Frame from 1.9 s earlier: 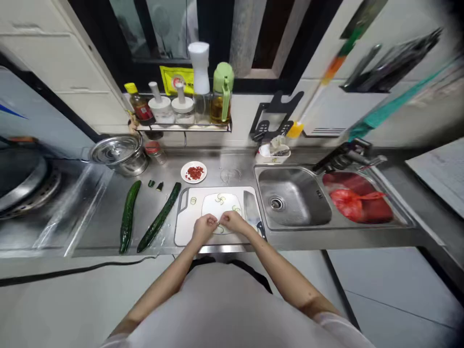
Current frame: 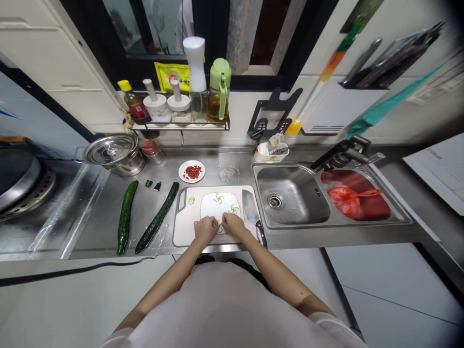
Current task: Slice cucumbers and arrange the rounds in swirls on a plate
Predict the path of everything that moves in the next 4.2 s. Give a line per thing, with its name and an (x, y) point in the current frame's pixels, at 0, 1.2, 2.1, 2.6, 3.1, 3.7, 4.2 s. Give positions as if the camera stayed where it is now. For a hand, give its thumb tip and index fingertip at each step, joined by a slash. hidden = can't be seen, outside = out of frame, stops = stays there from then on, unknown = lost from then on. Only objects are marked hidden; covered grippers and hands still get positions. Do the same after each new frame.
left hand: (217, 225)/(217, 226) (216, 224)/(217, 226) (217, 221)/(219, 224) (217, 222)/(219, 227) (214, 218)/(215, 220) (191, 202)/(188, 201) unknown
right hand: (224, 222)/(224, 223) (226, 223)/(224, 223) (227, 220)/(224, 223) (225, 220)/(224, 223) (226, 215)/(225, 218) (236, 211)/(235, 213) (236, 207)/(236, 209)

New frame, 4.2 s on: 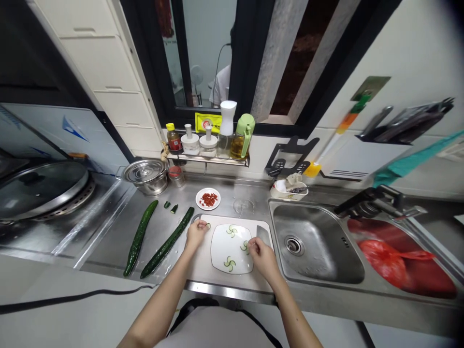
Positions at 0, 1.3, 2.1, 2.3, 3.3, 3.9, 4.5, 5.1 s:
thin cucumber slice: hidden (230, 223) (228, 225) (226, 228) (221, 234) (219, 239) stops
right hand: (249, 244)/(249, 247) (232, 222)/(232, 225) (229, 224)/(230, 228) (228, 226)/(229, 228) (221, 235)/(225, 238) (218, 241)/(222, 244) stops

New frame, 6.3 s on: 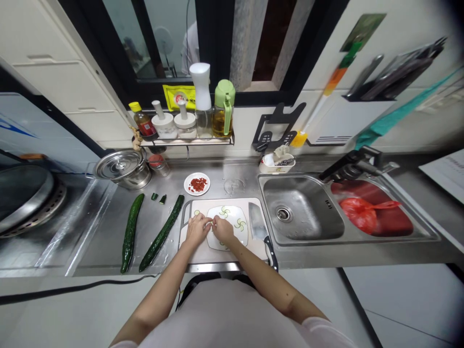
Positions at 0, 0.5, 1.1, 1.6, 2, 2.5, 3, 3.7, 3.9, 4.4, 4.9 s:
thin cucumber slice: (196, 213) (196, 213) (197, 213) (197, 212) (198, 212) (216, 212) (218, 214) (215, 215) stops
left hand: (210, 224)/(212, 221) (209, 224)/(213, 221) (202, 218)/(203, 214) (197, 212)/(195, 212) (200, 210)/(200, 210) (218, 213)/(216, 210) (220, 215)/(219, 213) (214, 214)/(214, 211) (211, 207)/(212, 205) (214, 209)/(209, 199) (214, 212)/(211, 201)
right hand: (215, 223)/(214, 223) (215, 225)/(213, 224) (219, 221)/(217, 221) (228, 222)/(226, 224) (231, 222)/(229, 224) (218, 209)/(220, 212) (218, 212)/(222, 219) (218, 210)/(221, 217) (217, 209)/(218, 213) stops

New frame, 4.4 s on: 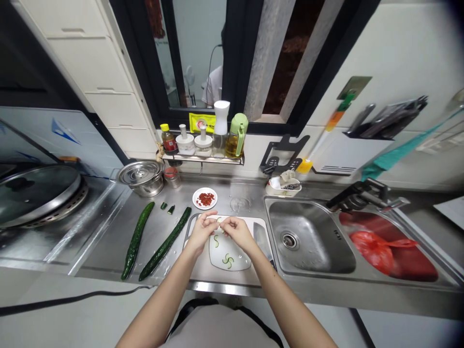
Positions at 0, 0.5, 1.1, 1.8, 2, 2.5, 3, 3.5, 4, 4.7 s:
thin cucumber slice: (219, 222) (219, 226) (217, 229) (215, 239) stops
left hand: (221, 222)/(216, 212) (221, 225)/(218, 215) (218, 229)/(216, 225) (211, 241)/(213, 239) stops
right hand: (221, 224)/(223, 227) (221, 225)/(221, 228) (218, 230)/(220, 232) (220, 237)/(218, 239) (220, 237)/(218, 239) (220, 237)/(218, 239) (220, 237)/(218, 239) (221, 237)/(218, 238) (218, 238)/(218, 238) (220, 240)/(220, 242)

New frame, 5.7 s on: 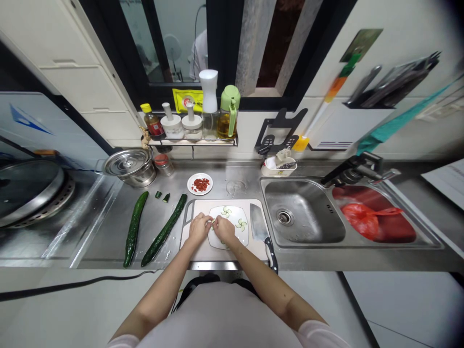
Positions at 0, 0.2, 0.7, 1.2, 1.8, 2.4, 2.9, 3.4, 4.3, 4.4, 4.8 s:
small red chili piece: hidden hidden hidden hidden hidden hidden hidden (197, 184) (211, 184) (216, 188) (223, 196)
left hand: (210, 222)/(213, 220) (210, 223)/(214, 219) (210, 223)/(213, 219) (211, 223)/(213, 219) (209, 221)/(211, 217) (186, 211)/(184, 208) (192, 189)/(192, 188) (196, 186)/(197, 185) (210, 185)/(210, 184) (215, 188)/(214, 184) (221, 200)/(223, 195)
right hand: (216, 223)/(216, 223) (216, 223)/(215, 221) (216, 222)/(216, 222) (216, 222)/(217, 221) (222, 215)/(222, 216) (262, 211)/(263, 213) (256, 216)/(257, 218) (251, 218)/(252, 221) (241, 204)/(242, 207) (235, 198)/(235, 201) (226, 196)/(227, 202)

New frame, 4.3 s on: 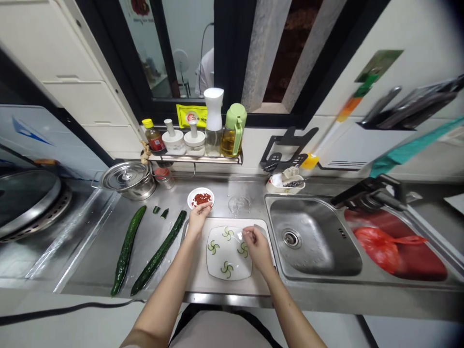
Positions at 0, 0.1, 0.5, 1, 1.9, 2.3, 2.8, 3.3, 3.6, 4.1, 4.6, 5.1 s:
small red chili piece: (211, 205) (216, 211) (223, 225) (225, 231) stops
left hand: (210, 205)/(210, 203) (215, 210)/(214, 205) (221, 228)/(224, 222) (222, 231)/(223, 229) (217, 229)/(219, 227) (222, 232)/(223, 231) (224, 231)/(224, 232) (225, 232)/(225, 232) (224, 232)/(224, 232) (208, 221)/(209, 220) (198, 203)/(199, 202) (203, 201)/(203, 200)
right hand: (243, 231)/(244, 234) (236, 225)/(237, 228) (227, 225)/(227, 230) (226, 233)/(227, 234) (234, 232)/(233, 234) (231, 232)/(230, 235) (231, 232)/(230, 236) (231, 232)/(231, 234) (233, 232)/(233, 233) (239, 232)/(239, 235) (238, 252)/(238, 257) (238, 249)/(238, 255)

